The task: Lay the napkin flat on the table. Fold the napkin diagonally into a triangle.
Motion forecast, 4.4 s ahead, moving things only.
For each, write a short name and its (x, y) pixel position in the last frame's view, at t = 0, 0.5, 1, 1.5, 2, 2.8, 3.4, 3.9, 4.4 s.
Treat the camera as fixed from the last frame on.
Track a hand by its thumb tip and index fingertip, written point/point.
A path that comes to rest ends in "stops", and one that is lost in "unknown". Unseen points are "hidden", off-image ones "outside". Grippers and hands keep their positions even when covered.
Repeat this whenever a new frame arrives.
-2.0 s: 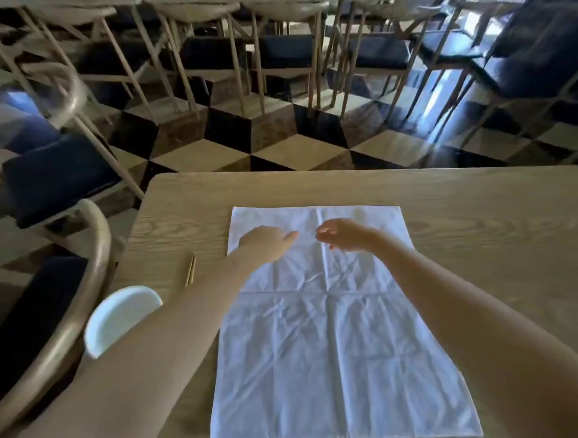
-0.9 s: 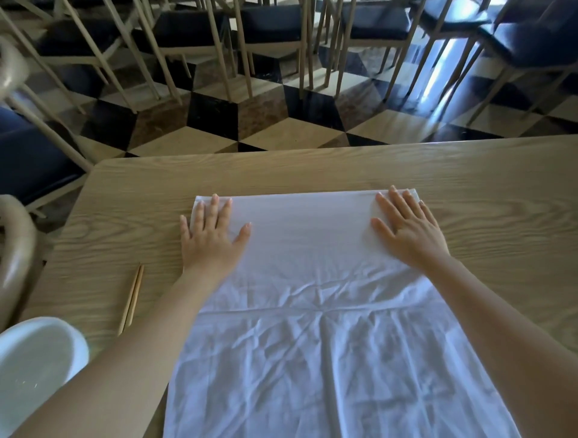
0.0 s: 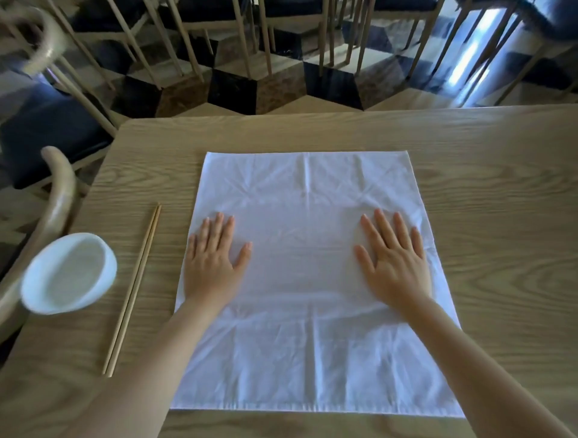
white cloth napkin: (309, 266) (309, 266) (309, 266) (309, 266) (308, 263) (291, 270) (291, 249) (271, 239) (267, 232)
left hand: (247, 246)/(228, 217) (246, 261)/(234, 233) (236, 332)/(221, 294) (233, 333)/(218, 295) (231, 330)/(216, 292) (351, 306)/(358, 304) (236, 207)/(239, 207) (200, 180)/(205, 174) (206, 189)/(203, 171)
right hand: (360, 245)/(367, 215) (318, 261)/(334, 232) (304, 338)/(318, 297) (414, 393)/(414, 337) (476, 408)/(459, 379) (372, 283)/(371, 276) (246, 179)/(248, 184) (216, 153)/(221, 157) (217, 157)/(220, 157)

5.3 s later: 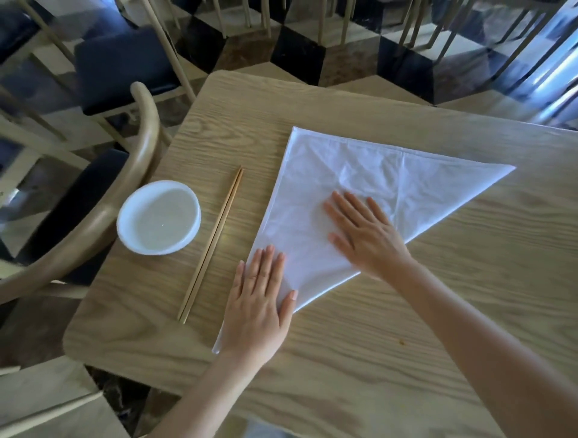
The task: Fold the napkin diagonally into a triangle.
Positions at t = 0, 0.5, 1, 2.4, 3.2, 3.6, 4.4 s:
white cloth napkin: (330, 194) (330, 194) (353, 202) (370, 187) (365, 190) stops
left hand: (291, 290)/(278, 255) (278, 321)/(274, 290) (237, 290)/(247, 292) (340, 209)/(345, 178) (299, 146)/(294, 149) (293, 147)/(293, 149) (284, 131)/(281, 132)
right hand: (332, 233)/(329, 202) (315, 296)/(308, 252) (364, 278)/(362, 251) (379, 246)/(384, 243) (376, 247)/(379, 248) (377, 249)/(382, 251) (381, 246)/(385, 254)

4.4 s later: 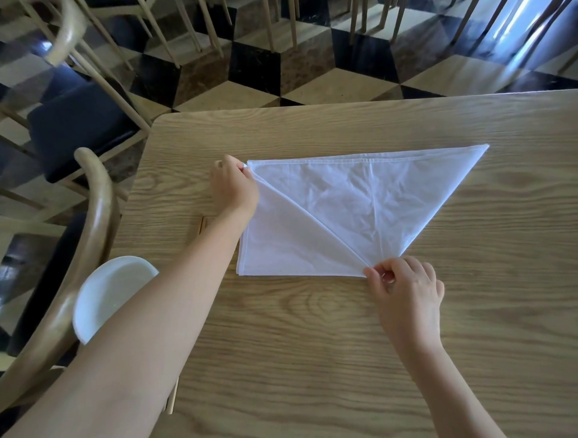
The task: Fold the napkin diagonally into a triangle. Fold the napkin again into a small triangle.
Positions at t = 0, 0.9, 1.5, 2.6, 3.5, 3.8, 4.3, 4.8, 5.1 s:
white cloth napkin: (336, 210) (343, 207) (343, 207) (348, 250) (392, 278) (382, 272) (382, 272) (378, 292) (380, 288)
left hand: (240, 166)/(238, 167) (302, 223)/(299, 190) (278, 201)/(270, 171) (312, 363)/(324, 364) (373, 368)/(354, 320) (371, 368)/(354, 321) (436, 298)/(439, 261) (435, 221)/(438, 203) (414, 207)/(408, 200)
right hand: (369, 269)/(375, 278) (302, 270)/(318, 234) (350, 293)/(365, 259) (438, 278)/(428, 275) (389, 377)/(380, 320) (436, 301)/(444, 255) (464, 280)/(469, 263) (461, 278)/(479, 255) (463, 277)/(481, 252)

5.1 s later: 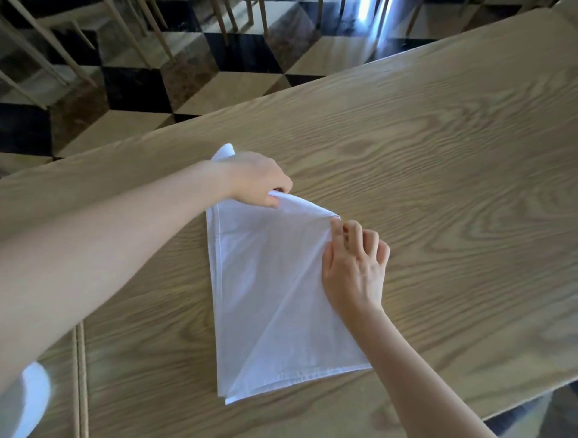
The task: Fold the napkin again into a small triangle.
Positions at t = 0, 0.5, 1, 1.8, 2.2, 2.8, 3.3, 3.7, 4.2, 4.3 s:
white cloth napkin: (275, 280) (279, 287) (285, 303) (288, 305) (286, 304) (299, 298) (298, 305) (301, 304) (295, 304) (295, 304)
left hand: (278, 198)/(267, 195) (208, 221)/(198, 229) (217, 349)/(240, 326) (230, 379)/(235, 370) (282, 306)/(258, 272) (289, 288)/(279, 259) (290, 254)/(295, 257) (297, 260)/(297, 248) (301, 276)/(278, 237) (288, 267)/(270, 236)
right hand: (334, 245)/(342, 220) (334, 245)/(342, 219) (333, 243)/(342, 217) (343, 256)/(339, 224) (281, 283)/(276, 248) (341, 218)/(336, 212) (337, 219)/(332, 213) (337, 213)/(337, 214) (337, 214)/(329, 202) (297, 252)/(295, 219)

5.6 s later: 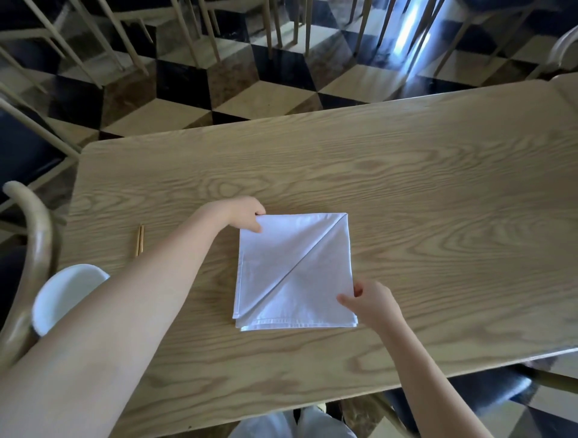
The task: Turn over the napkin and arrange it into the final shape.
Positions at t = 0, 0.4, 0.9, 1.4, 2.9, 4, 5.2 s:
white cloth napkin: (294, 270) (296, 263) (296, 238) (274, 190) (226, 168) (248, 202) (252, 275)
left hand: (261, 229)/(250, 217) (252, 236)/(238, 236) (238, 215)/(240, 214) (187, 169)/(190, 167) (188, 136)/(182, 138) (187, 217)/(200, 199) (231, 270)/(236, 251)
right hand: (343, 297)/(352, 306) (361, 281)/(364, 277) (377, 241)/(382, 237) (375, 173)/(384, 167) (237, 119)/(249, 121) (309, 199)/(287, 207) (280, 284)/(274, 256)

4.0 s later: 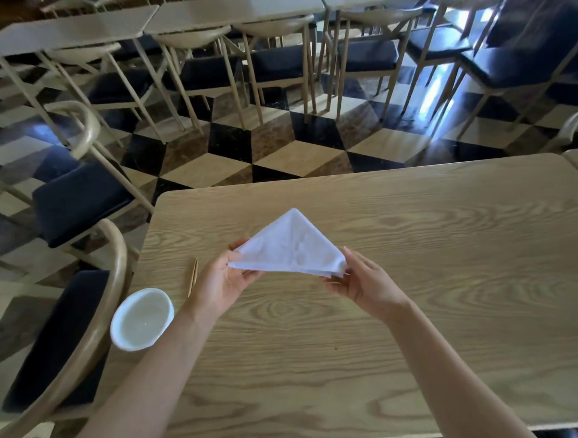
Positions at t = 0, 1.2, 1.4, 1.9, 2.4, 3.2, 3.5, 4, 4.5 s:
white cloth napkin: (291, 247) (290, 308) (283, 308) (287, 313) (295, 321) (297, 323) (297, 320) (293, 319) (289, 312)
left hand: (244, 256)/(255, 243) (274, 302)/(278, 286) (272, 296)/(274, 290) (274, 295)/(282, 300) (272, 328)/(275, 328) (270, 347)/(267, 348) (270, 348)/(267, 350) (268, 348)/(266, 347) (256, 338)/(259, 334)
right hand: (340, 249)/(321, 254) (313, 317)/(309, 293) (317, 305)/(314, 290) (328, 291)/(338, 307) (345, 336)/(343, 346) (337, 328)/(331, 334) (340, 325)/(333, 328) (335, 319)/(334, 307) (338, 315)/(338, 311)

